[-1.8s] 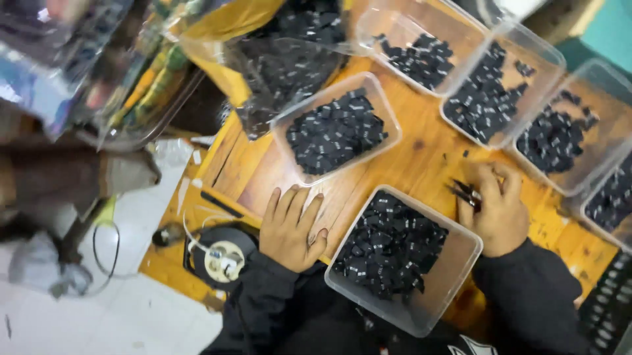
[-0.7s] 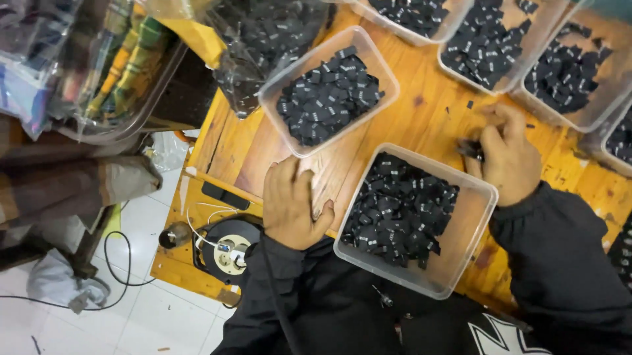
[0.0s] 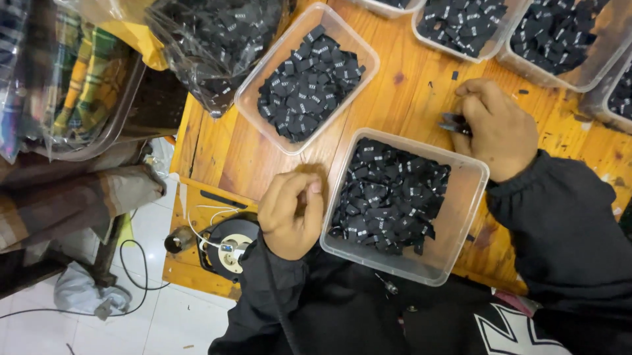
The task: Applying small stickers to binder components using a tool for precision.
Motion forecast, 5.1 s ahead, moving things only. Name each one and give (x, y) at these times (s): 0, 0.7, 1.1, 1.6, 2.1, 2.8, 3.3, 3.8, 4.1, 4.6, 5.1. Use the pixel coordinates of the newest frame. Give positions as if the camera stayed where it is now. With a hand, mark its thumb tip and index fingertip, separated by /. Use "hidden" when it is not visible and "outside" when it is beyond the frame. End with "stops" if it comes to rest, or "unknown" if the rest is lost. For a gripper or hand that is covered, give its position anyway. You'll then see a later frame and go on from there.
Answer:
black thread snips: (456, 124) (455, 124) (456, 125) (502, 122) (492, 183) (475, 167) (458, 162) (428, 187) stops
clear plastic tub of black labels: (403, 205) (414, 200) (410, 201) (409, 202) (415, 203) stops
small black label: hidden hidden hidden hidden (423, 190) (425, 183) (421, 187) (408, 172) stops
left hand: (312, 182)/(317, 181) (380, 146)/(377, 150) (381, 133)/(380, 142) (398, 162)/(399, 155) (422, 213)/(427, 202) (375, 174)/(418, 168) (414, 191)/(413, 179) (403, 174)/(395, 161) (411, 177)/(401, 164) stops
right hand: (458, 129)/(469, 115) (464, 121)/(470, 114) (463, 124)/(468, 115) (480, 110)/(492, 120) (448, 198)/(430, 175) (443, 178)/(436, 181) (454, 170)/(430, 185) (433, 163)/(420, 205) (434, 158)/(424, 205) (431, 159)/(429, 206) (430, 163)/(433, 208)

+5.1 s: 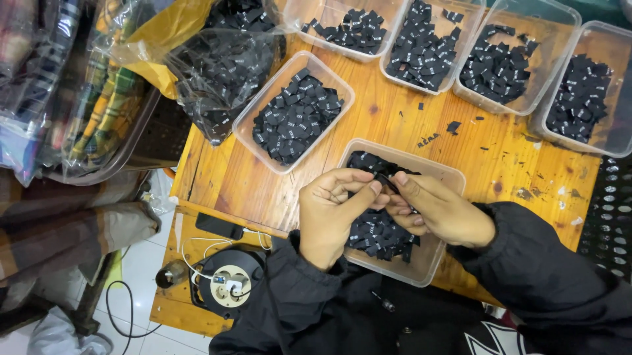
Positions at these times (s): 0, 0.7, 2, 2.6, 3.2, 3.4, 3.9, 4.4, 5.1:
black thread snips: (398, 193) (401, 193) (424, 169) (421, 171) (419, 175) (423, 170) (420, 173) (405, 197) (405, 195)
small black label: (381, 180) (384, 184) (386, 181) (386, 180) (389, 190) (390, 185) (387, 188) (383, 181) (383, 181)
left hand: (379, 184)/(373, 175) (383, 186)/(375, 179) (368, 183)/(378, 173) (390, 186)/(384, 179) (394, 196)/(391, 190) (403, 198)/(392, 181) (387, 187)/(382, 184) (378, 183)/(375, 182) (378, 183)/(378, 180)
right hand: (398, 171)/(404, 211) (399, 171)/(405, 212) (396, 177)/(391, 174) (395, 183)/(391, 180) (393, 192)/(390, 187) (394, 187)/(393, 180) (393, 192)/(390, 185) (402, 176)/(389, 213) (399, 172)/(400, 208)

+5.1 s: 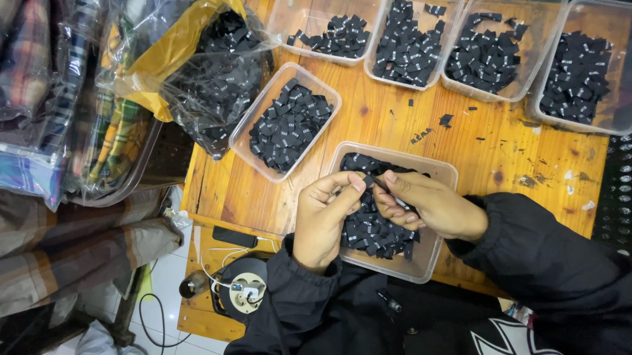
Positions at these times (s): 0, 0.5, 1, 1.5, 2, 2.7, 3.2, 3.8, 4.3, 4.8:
black thread snips: (392, 193) (393, 195) (392, 195) (392, 196) (391, 196) (391, 196) (393, 196) (390, 187) (387, 197) (420, 178)
small black label: (368, 181) (371, 183) (372, 183) (371, 183) (372, 183) (372, 185) (373, 186) (365, 186) (270, 143) hidden
left hand: (363, 184)/(364, 180) (367, 185)/(366, 181) (367, 186)/(364, 181) (365, 186)/(364, 181) (365, 187)/(364, 182) (369, 187)/(365, 181) (367, 189)/(365, 182) (363, 186)/(360, 182) (275, 148)/(270, 142) (348, 200)/(347, 193)
right hand: (384, 171)/(388, 207) (381, 171)/(393, 207) (381, 171)/(395, 207) (380, 172)/(395, 208) (381, 173)/(396, 208) (379, 172)/(396, 209) (381, 174)/(400, 209) (385, 161)/(390, 203) (383, 171)/(384, 216) (388, 194)/(376, 172)

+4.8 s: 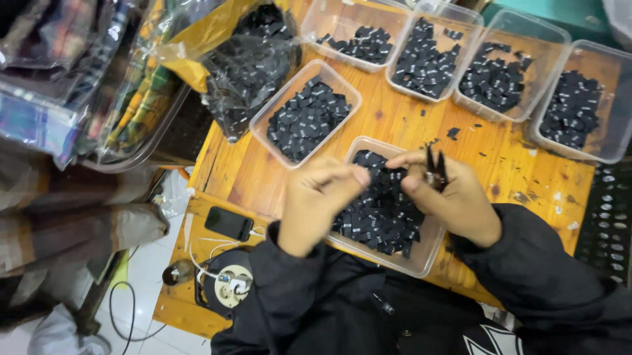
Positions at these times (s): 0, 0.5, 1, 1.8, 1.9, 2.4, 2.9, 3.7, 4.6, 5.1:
black thread snips: (436, 171) (427, 172) (462, 73) (454, 144) (454, 150) (431, 169) (426, 160) (432, 151) (414, 167) (426, 146)
clear plastic tub of black labels: (392, 206) (392, 206) (392, 206) (392, 206) (392, 206) (392, 206) (392, 206) (392, 206) (392, 206) (385, 192)
bunch of black labels: hidden hidden hidden hidden hidden (383, 188) (378, 189) (371, 187) (369, 193) (366, 190)
left hand: (371, 179)/(370, 173) (390, 188)/(390, 180) (322, 148)/(371, 137) (402, 234)/(410, 186) (385, 238)/(407, 183) (385, 202)/(393, 190) (379, 202)/(391, 187) (380, 195)/(385, 210) (381, 203)/(383, 216) (379, 191)/(387, 196)
right hand: (404, 182)/(395, 162) (396, 180)/(393, 174) (441, 70)/(439, 75) (424, 149)/(415, 140) (426, 156)/(421, 146) (415, 193)/(392, 174) (408, 180)/(399, 175) (410, 166)/(406, 175) (388, 189)/(384, 190) (396, 163)/(394, 171)

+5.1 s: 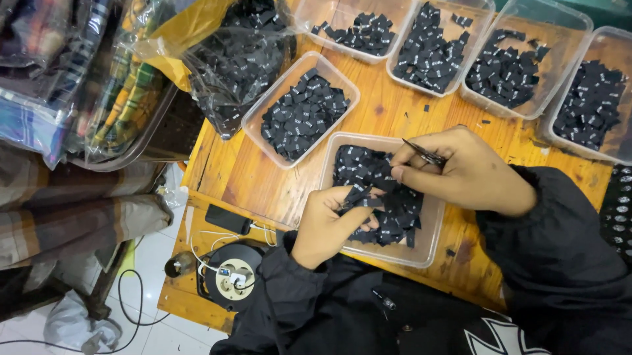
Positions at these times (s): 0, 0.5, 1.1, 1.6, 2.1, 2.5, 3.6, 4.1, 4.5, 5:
black thread snips: (426, 155) (432, 152) (417, 157) (415, 158) (440, 139) (433, 157) (408, 184) (441, 151) (429, 173) (405, 187)
bunch of black labels: (360, 198) (362, 192) (360, 194) (356, 192) (348, 186) (361, 189) (371, 199) (366, 210) stops
left hand: (374, 200)/(383, 205) (372, 200)/(388, 192) (375, 196)/(382, 204) (371, 195)/(377, 208) (360, 181)/(379, 176) (373, 193)/(385, 180) (385, 201)/(405, 209) (347, 177)/(396, 174) (350, 183)/(387, 172) (353, 187)/(381, 173)
right hand: (392, 174)/(390, 181) (398, 180)/(396, 176) (387, 192)/(397, 191) (382, 186)/(395, 187) (404, 173)/(392, 146) (401, 177)/(389, 176) (383, 198)/(375, 194) (409, 172)/(403, 171) (403, 195)/(390, 191) (385, 206)/(393, 200)

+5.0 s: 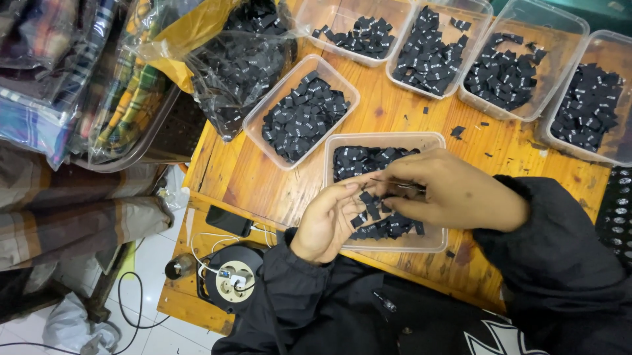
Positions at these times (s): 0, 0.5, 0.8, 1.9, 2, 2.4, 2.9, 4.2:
black thread snips: (405, 186) (406, 182) (406, 181) (408, 183) (406, 181) (413, 164) (413, 161) (395, 178)
bunch of black labels: (368, 207) (366, 206) (367, 199) (374, 181) (373, 184) (376, 187) (366, 189) (368, 167)
left hand: (354, 187)/(381, 173) (351, 181)/(383, 173) (348, 175)/(380, 168) (370, 189)/(376, 152) (360, 194)/(380, 154) (377, 188)/(383, 163) (386, 188)/(383, 169) (370, 165)/(370, 158)
right hand: (385, 206)/(393, 200) (385, 196)/(382, 191) (381, 192)/(369, 174) (386, 195)/(380, 180) (390, 194)/(378, 177) (384, 177)/(374, 156) (386, 182)/(386, 176) (396, 160)/(390, 193)

